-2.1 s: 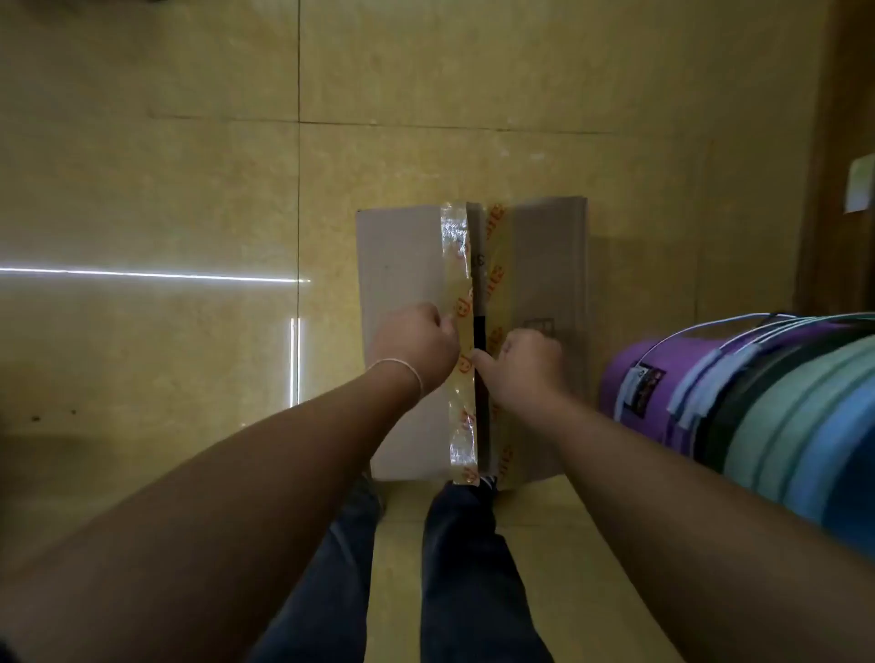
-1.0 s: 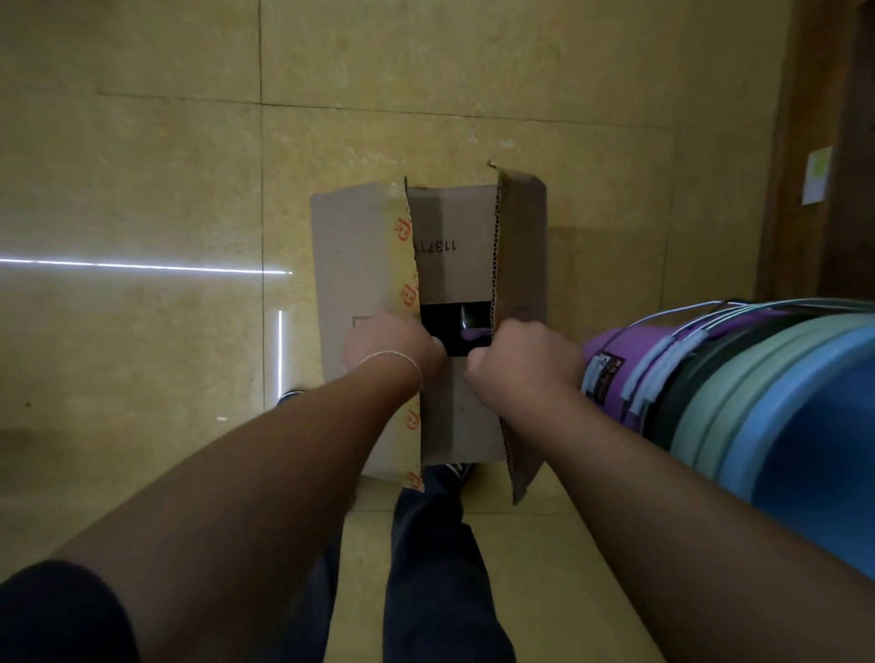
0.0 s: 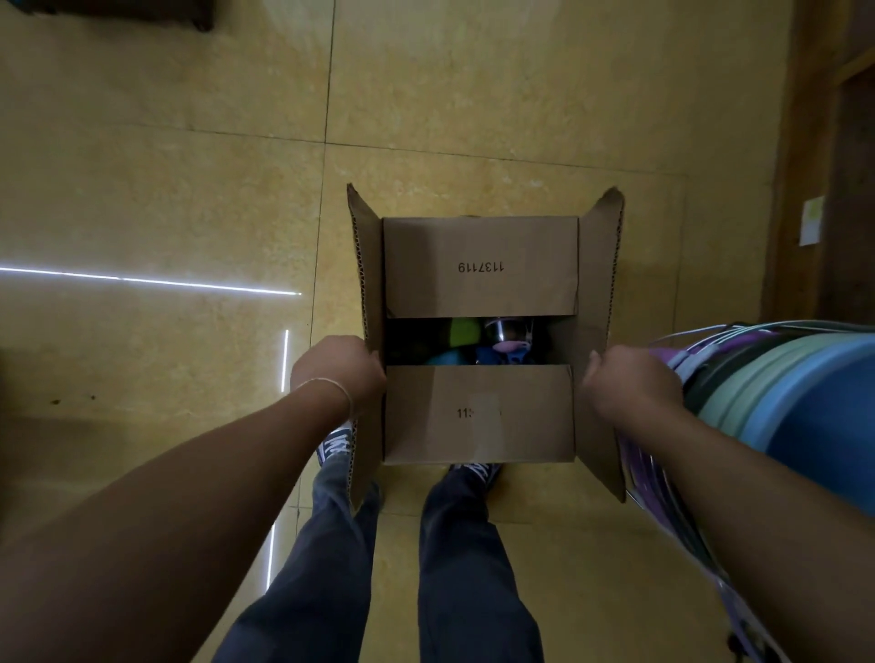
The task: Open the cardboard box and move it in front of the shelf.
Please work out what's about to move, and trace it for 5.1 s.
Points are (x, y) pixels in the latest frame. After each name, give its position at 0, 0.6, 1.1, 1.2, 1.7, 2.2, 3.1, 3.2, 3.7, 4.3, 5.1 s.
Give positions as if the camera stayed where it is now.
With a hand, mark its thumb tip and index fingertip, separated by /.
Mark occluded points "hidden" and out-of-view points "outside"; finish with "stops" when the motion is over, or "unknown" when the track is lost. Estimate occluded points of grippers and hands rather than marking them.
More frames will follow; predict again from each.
pink-sleeved water bottle: (510, 335) (469, 173) hidden hidden hidden hidden hidden hidden hidden hidden hidden

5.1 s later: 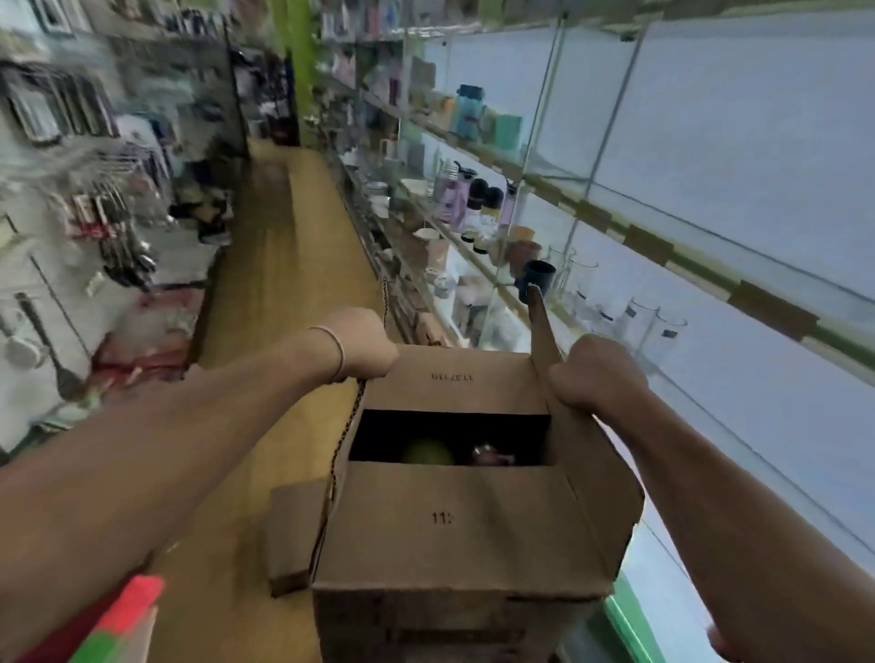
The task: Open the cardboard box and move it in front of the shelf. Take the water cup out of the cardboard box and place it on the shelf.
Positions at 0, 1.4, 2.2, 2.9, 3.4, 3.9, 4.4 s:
cardboard box: (458, 485) (361, 446) (355, 446) (353, 451) (353, 468) (355, 466) (353, 452)
pink-sleeved water bottle: (489, 455) (381, 470) (364, 460) stops
left hand: (374, 356)/(368, 364) (318, 443)/(317, 451) (318, 456)/(316, 461) (313, 464)/(308, 452) (319, 485)/(303, 476) (339, 472)/(332, 462) (339, 442)/(328, 420)
right hand: (556, 362)/(572, 376) (401, 426)/(406, 437) (400, 430)/(406, 438) (416, 440)/(423, 407) (395, 456)/(407, 445) (369, 460)/(370, 452) (356, 430)/(356, 408)

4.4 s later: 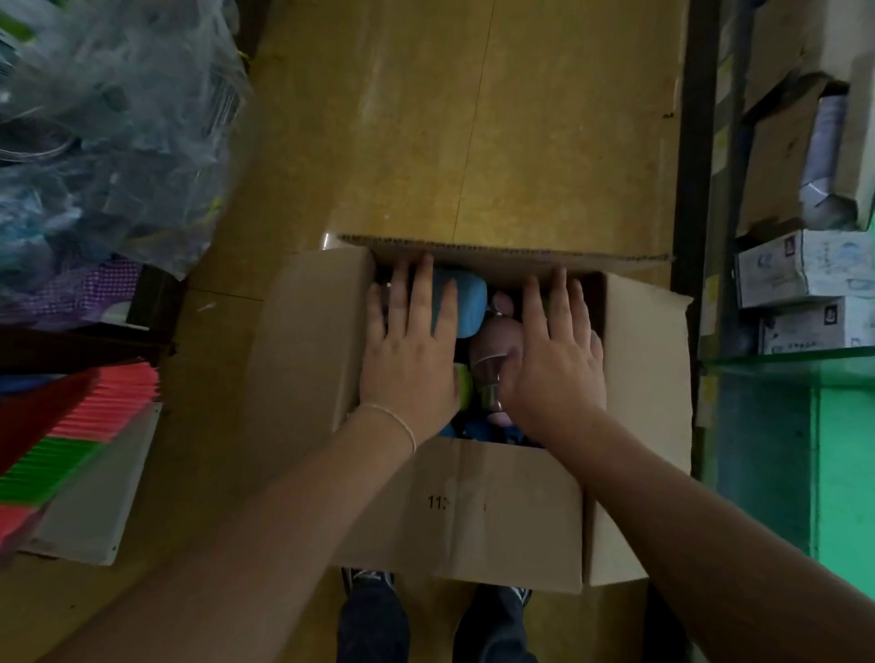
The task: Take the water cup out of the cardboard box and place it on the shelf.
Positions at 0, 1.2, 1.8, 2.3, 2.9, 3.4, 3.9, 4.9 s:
cardboard box: (479, 403) (474, 388) (466, 424) (469, 407) stops
pink-sleeved water bottle: (495, 362) (495, 362) (495, 362) (495, 362) (495, 362) (501, 359) (538, 383) hidden
left hand: (452, 360)/(444, 279) (440, 452)/(432, 425) (435, 561)/(405, 584) (420, 562)/(413, 528) (447, 452)/(440, 441) (451, 412)/(449, 388) (460, 395)/(458, 389) unknown
right hand: (512, 343)/(537, 271) (476, 458)/(479, 449) (449, 598)/(466, 605) (433, 631)/(434, 578) (493, 418)/(513, 427) (490, 389)/(536, 400) (557, 414)/(627, 380) unknown

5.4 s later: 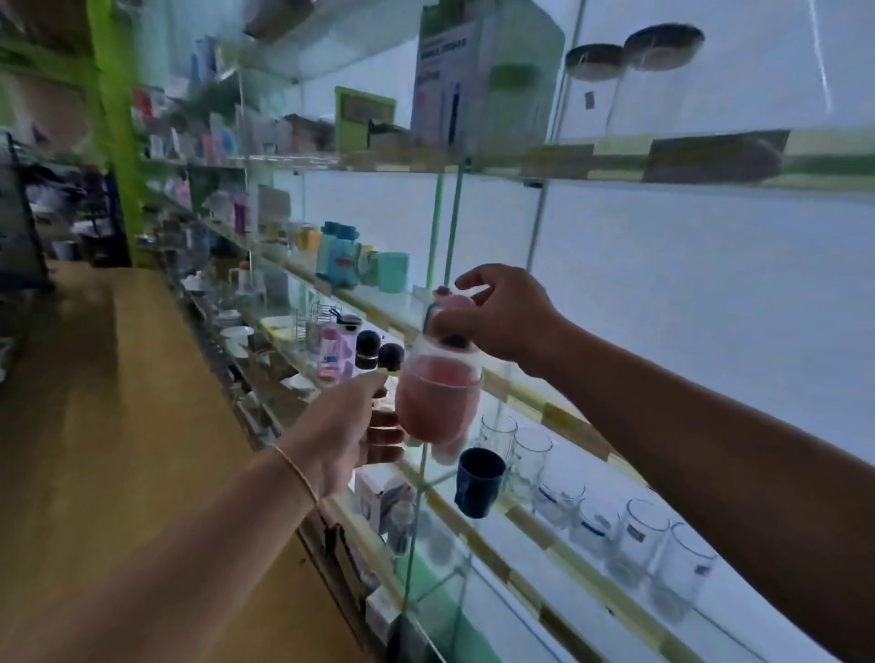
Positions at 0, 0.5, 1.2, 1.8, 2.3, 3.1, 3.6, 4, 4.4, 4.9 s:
pink-sleeved water bottle: (442, 373) (532, 307) (540, 318) (532, 315) stops
left hand: (389, 376)/(400, 400) (512, 305)/(521, 319) (532, 314)/(542, 323) (480, 294)/(477, 314) (247, 433)/(270, 454) outside outside outside outside outside
right hand: (435, 319)/(456, 286) (534, 258)/(545, 241) (541, 282)/(549, 284) (521, 267)/(527, 249) (329, 409)/(334, 408) outside outside outside outside outside

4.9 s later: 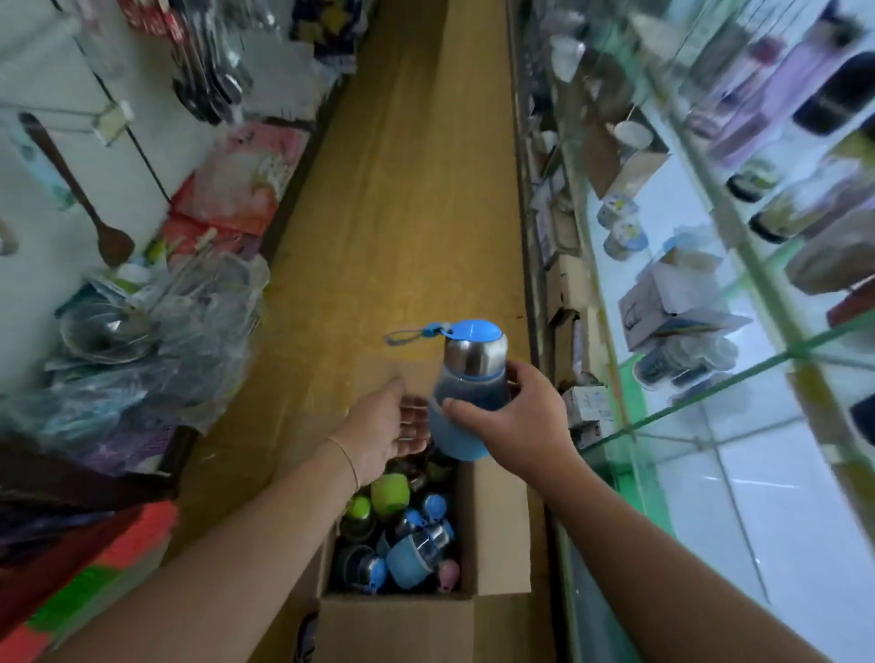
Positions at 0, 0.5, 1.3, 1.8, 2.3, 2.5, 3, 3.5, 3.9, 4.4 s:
blue-sleeved water bottle: (469, 390) outside hidden hidden hidden hidden hidden hidden hidden hidden
left hand: (401, 374)/(429, 407) outside/(835, 127) unknown
right hand: (446, 406)/(480, 373) outside unknown

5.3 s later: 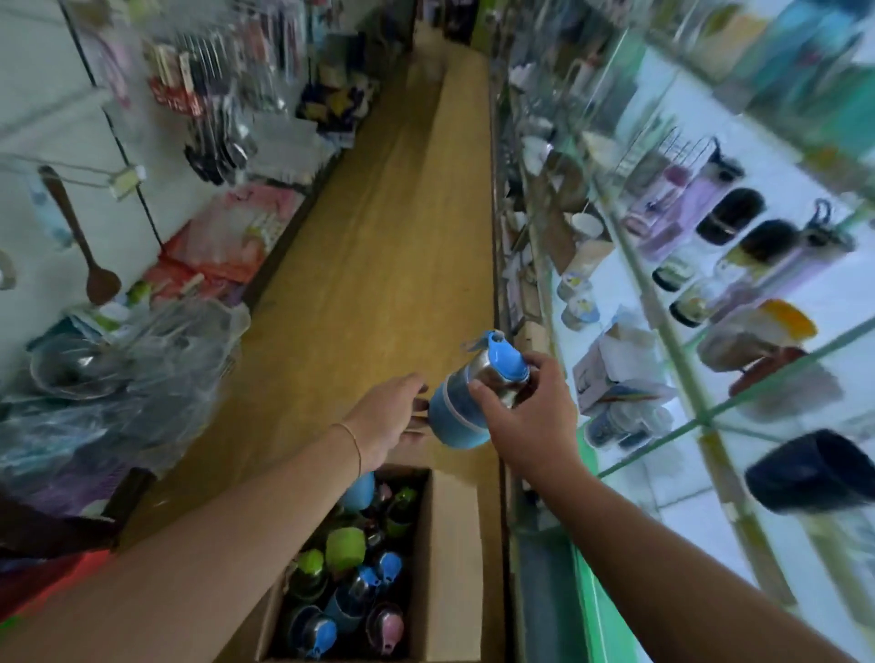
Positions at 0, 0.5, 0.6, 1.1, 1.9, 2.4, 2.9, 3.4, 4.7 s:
blue-sleeved water bottle: (476, 394) outside outside hidden hidden hidden hidden hidden hidden
blue-sleeved water bottle: (357, 492) (357, 492) (357, 492) (357, 492) (357, 492) (357, 492) (357, 492) (357, 492) (345, 513)
left hand: (420, 372)/(433, 393) (789, 196)/(784, 260) outside outside outside outside (388, 428)/(394, 436) (293, 581)/(298, 580) (301, 524)/(306, 531)
right hand: (473, 384)/(514, 358) outside outside unknown

